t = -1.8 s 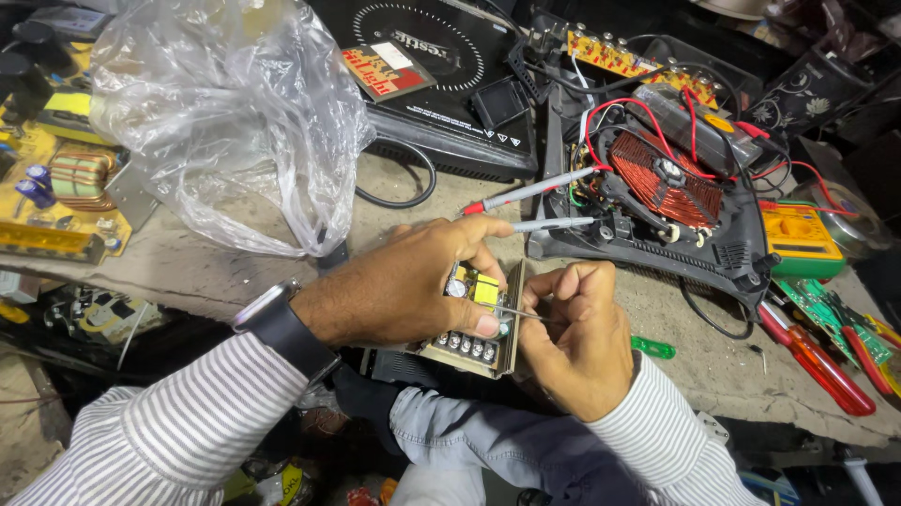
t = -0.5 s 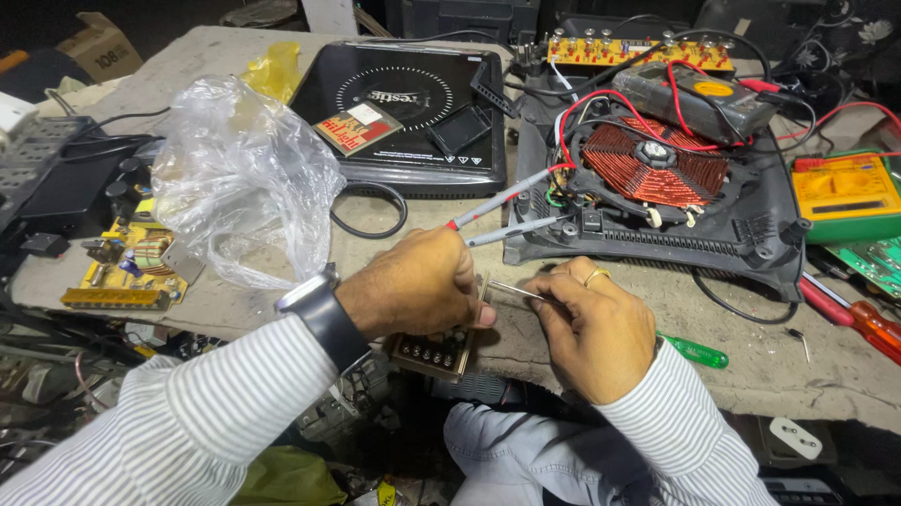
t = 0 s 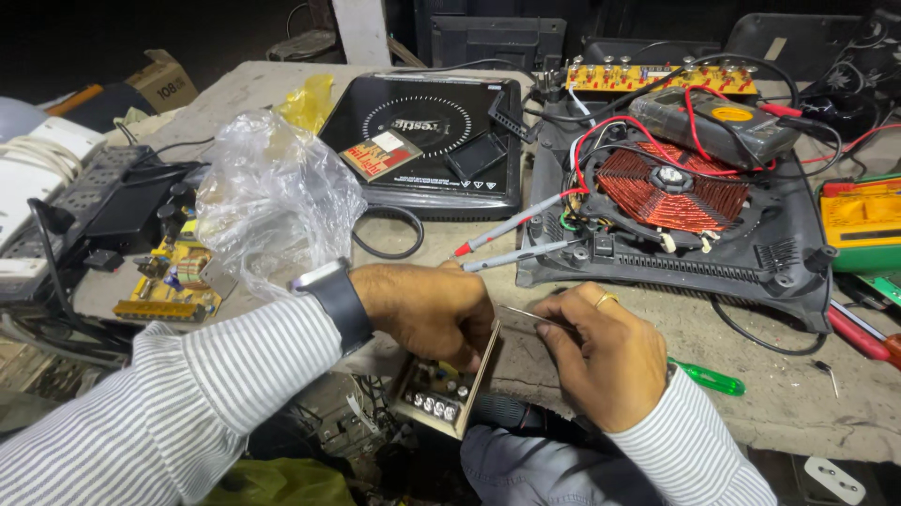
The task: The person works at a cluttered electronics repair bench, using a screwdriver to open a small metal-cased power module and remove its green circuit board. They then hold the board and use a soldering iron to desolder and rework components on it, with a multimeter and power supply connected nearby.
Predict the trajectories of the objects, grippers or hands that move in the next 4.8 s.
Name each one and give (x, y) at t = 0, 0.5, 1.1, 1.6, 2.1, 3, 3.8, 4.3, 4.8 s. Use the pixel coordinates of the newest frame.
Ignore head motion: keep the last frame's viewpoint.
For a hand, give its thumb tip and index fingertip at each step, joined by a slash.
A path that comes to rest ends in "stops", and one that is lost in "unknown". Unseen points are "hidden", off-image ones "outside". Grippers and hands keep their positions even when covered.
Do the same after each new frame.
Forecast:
small metal-cased power module: (445, 378) (446, 374) (488, 293) (420, 223) (368, 174) (527, 369) (472, 334) stops
green-handled screwdriver: (626, 349) (559, 393) (569, 277) (577, 191) (537, 294) (861, 472) (645, 424) outside (541, 493)
left hand: (465, 366)/(472, 357) (474, 355)/(476, 358) (470, 294)/(492, 284) (389, 201)/(410, 205) (323, 168)/(341, 158) (532, 429)/(563, 327) (468, 390)/(436, 386) (413, 347)/(409, 335) (460, 403)/(447, 364)
right hand: (546, 327)/(542, 309) (495, 412)/(494, 406) (541, 296)/(545, 289) (535, 218)/(535, 213) (447, 293)/(457, 286) (713, 336)/(716, 309) (652, 477)/(676, 438) outside outside/(565, 501)

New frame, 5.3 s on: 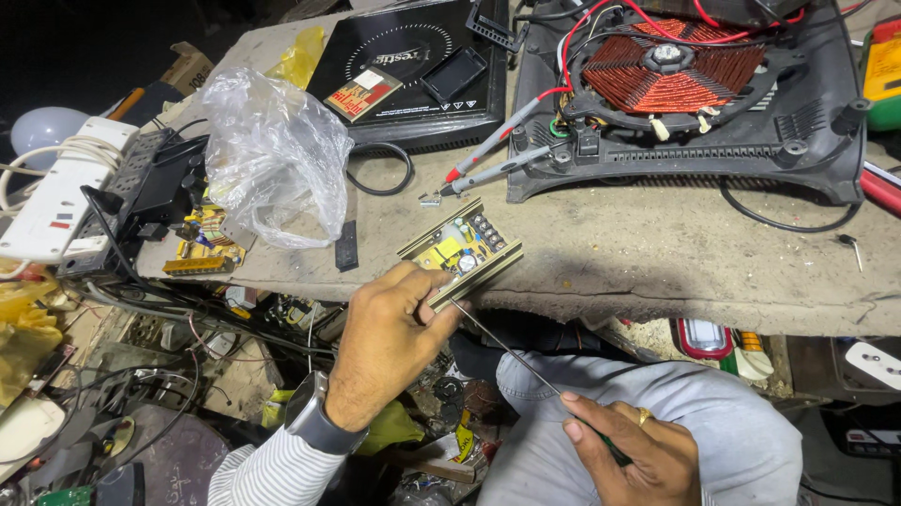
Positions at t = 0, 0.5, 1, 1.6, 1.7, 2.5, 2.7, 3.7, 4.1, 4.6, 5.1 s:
small metal-cased power module: (460, 253) (472, 229) (468, 237) (467, 234) (468, 232) (469, 227) (471, 229) (469, 219) (470, 218) (467, 228) (461, 224)
green-handled screwdriver: (552, 389) (617, 345) (622, 350) (639, 346) (637, 340) (644, 304) (641, 296) (654, 279) (633, 274) (650, 298) (652, 274)
left hand: (460, 308)/(448, 275) (497, 283)/(480, 271) (480, 312)/(479, 267) (487, 279)/(483, 271) (486, 275)/(481, 261) (486, 273)/(493, 262) (480, 264)/(489, 272) (492, 249)/(489, 267) (489, 246)/(487, 263) (482, 255)/(485, 262) (477, 253)/(483, 260)
right hand: (576, 431)/(578, 400) (649, 367)/(630, 373) (661, 365)/(654, 396) (669, 363)/(673, 336) (667, 363)/(669, 337) (681, 333)/(687, 293) (679, 317)/(666, 289) (670, 283)/(670, 273) (633, 275)/(645, 261) (598, 297)/(604, 287) (585, 279)/(587, 263)

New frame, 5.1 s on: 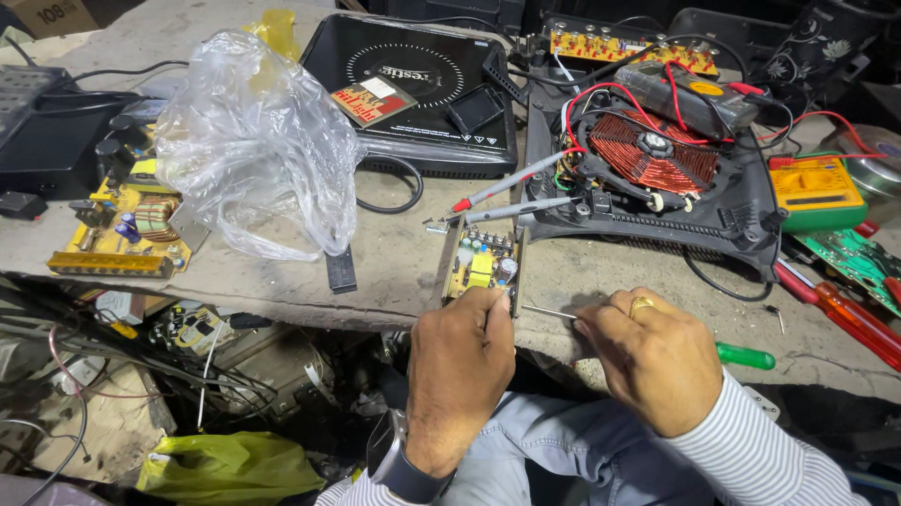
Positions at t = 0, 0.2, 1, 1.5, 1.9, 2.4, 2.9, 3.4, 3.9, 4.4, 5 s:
small metal-cased power module: (483, 266) (483, 265) (485, 268) (487, 264) (490, 264) (500, 271) (508, 272) (506, 275) (490, 278) (490, 278) (519, 319)
green-handled screwdriver: (648, 333) (648, 329) (581, 276) (602, 272) (599, 267) (609, 290) (610, 322) (649, 303) (756, 319) (716, 265) (702, 309)
small metal clip: hidden hidden hidden (493, 300) (494, 298) (495, 305) (496, 312) (497, 320) hidden hidden hidden
left hand: (504, 298)/(502, 304) (501, 298)/(501, 310) (490, 305)/(494, 306) (486, 309)/(497, 305) (490, 306)/(492, 302) (505, 333)/(506, 307) (513, 342)/(507, 323) (490, 336)/(493, 318) (410, 243)/(413, 239) (464, 263)/(531, 238) (497, 366)/(497, 290)
right hand: (584, 331)/(588, 317) (586, 326)/(593, 320) (533, 314)/(551, 282) (539, 305)/(570, 277) (543, 307)/(573, 280) (555, 311)/(558, 292) (572, 321)/(570, 316) (585, 327)/(584, 313) (850, 279)/(808, 257) (684, 296)/(700, 273) (717, 326)/(722, 297)

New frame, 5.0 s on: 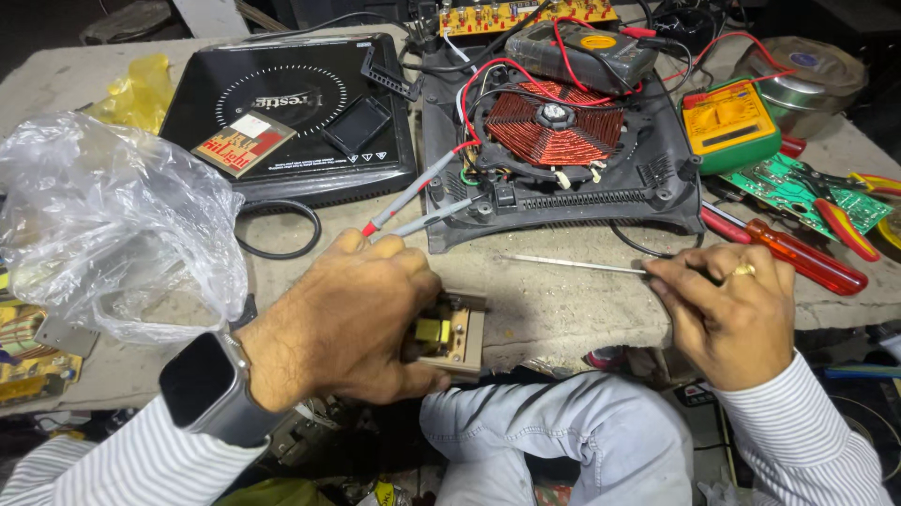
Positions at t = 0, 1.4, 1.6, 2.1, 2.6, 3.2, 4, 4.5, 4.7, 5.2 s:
small metal-cased power module: (443, 332) (476, 321) stops
grey-handled soldering iron: hidden (657, 391) (645, 389) (637, 385) (638, 383) (633, 380) (634, 380) (627, 384) stops
left hand: (430, 386)/(418, 304) (463, 376)/(463, 264) (464, 378)/(461, 264) (465, 379)/(463, 266) (461, 382)/(460, 269) (459, 379)/(460, 269) stops
right hand: (654, 283)/(650, 255) (681, 419)/(708, 391) (665, 411)/(686, 383) (660, 410)/(678, 381) (661, 408)/(676, 382) (655, 409)/(668, 381) (653, 406)/(665, 381) (648, 411)/(662, 383) stops

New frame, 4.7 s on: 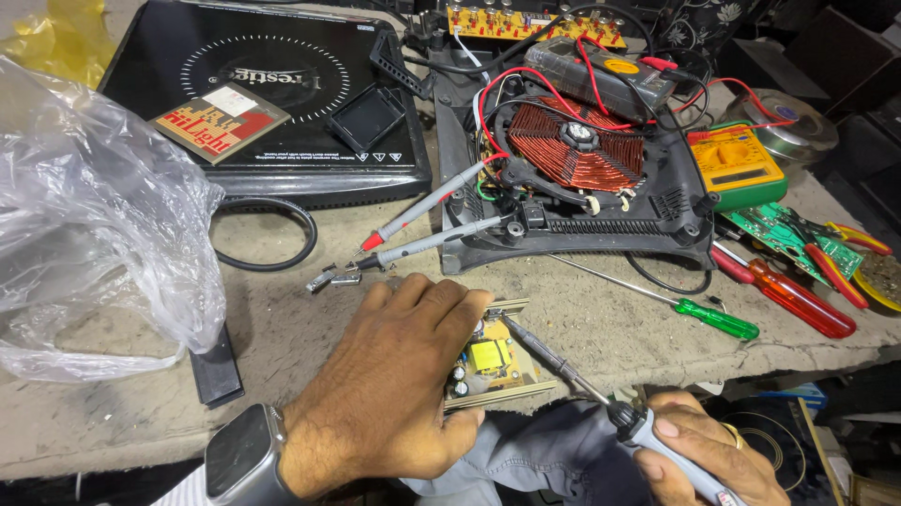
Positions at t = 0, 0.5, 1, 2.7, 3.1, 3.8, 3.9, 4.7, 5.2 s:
small metal-cased power module: (491, 356) (493, 355) (492, 352) hidden (395, 333) (395, 333) (395, 333) (491, 332) (507, 346)
green-handled screwdriver: (664, 301) (664, 301) (664, 301) (664, 301) (664, 301) (664, 301) (664, 301) (673, 296) (800, 264)
grey-handled soldering iron: (626, 419) (626, 420) (611, 409) (874, 473) (887, 468) hidden hidden hidden hidden
left hand: (466, 421)/(477, 293) (464, 421)/(475, 294) (467, 419)/(473, 294) (372, 334)/(395, 318) (356, 251)/(347, 249) (375, 437)/(375, 230) (372, 425)/(358, 228) (479, 429)/(434, 256) (482, 436)/(456, 290)
right hand: (649, 449)/(665, 425) (645, 446)/(662, 418) (633, 440)/(653, 415) outside outside (655, 403)/(680, 383) (622, 410)/(648, 380) (718, 317)/(732, 299) (880, 288)/(862, 280)

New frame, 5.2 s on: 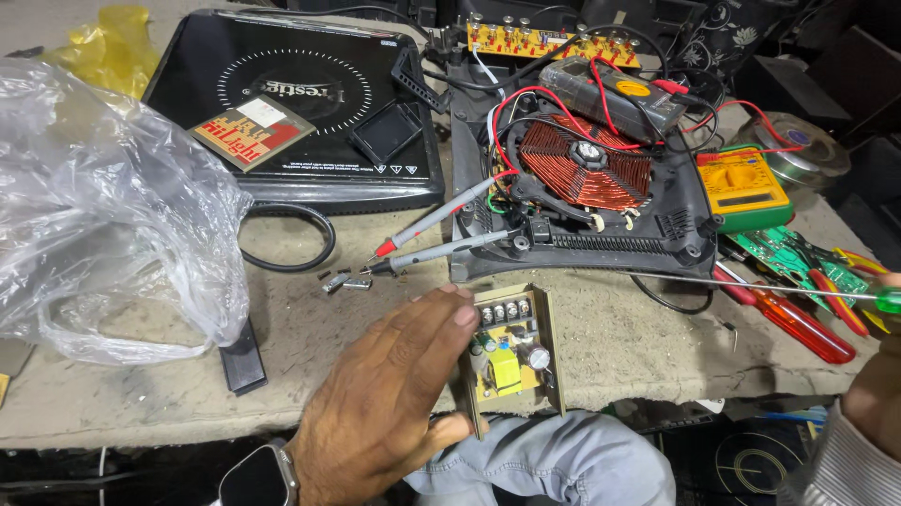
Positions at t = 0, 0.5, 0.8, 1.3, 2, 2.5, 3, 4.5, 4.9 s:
small metal-cased power module: (510, 358) (500, 347) (501, 346) (504, 342) (505, 342) (503, 342) (502, 344) (512, 357) (505, 342)
green-handled screwdriver: (802, 292) (696, 362) (682, 356) (666, 330) (655, 331) (566, 319) (512, 336) (533, 273) (569, 287)
left hand: (482, 442)/(465, 305) (487, 438)/(445, 278) (490, 436)/(449, 280) (488, 430)/(472, 306) (488, 430)/(476, 311) (488, 426)/(475, 309) (492, 423)/(471, 295) (519, 357)/(486, 348) (507, 370)/(477, 365)
right hand: (880, 321)/(864, 311) (803, 338)/(794, 344) (783, 334)/(774, 346) (772, 303)/(750, 293) (770, 320)/(796, 245) (685, 307)/(675, 278) (628, 202)/(566, 216) (508, 335)/(509, 303) (513, 339)/(517, 290)

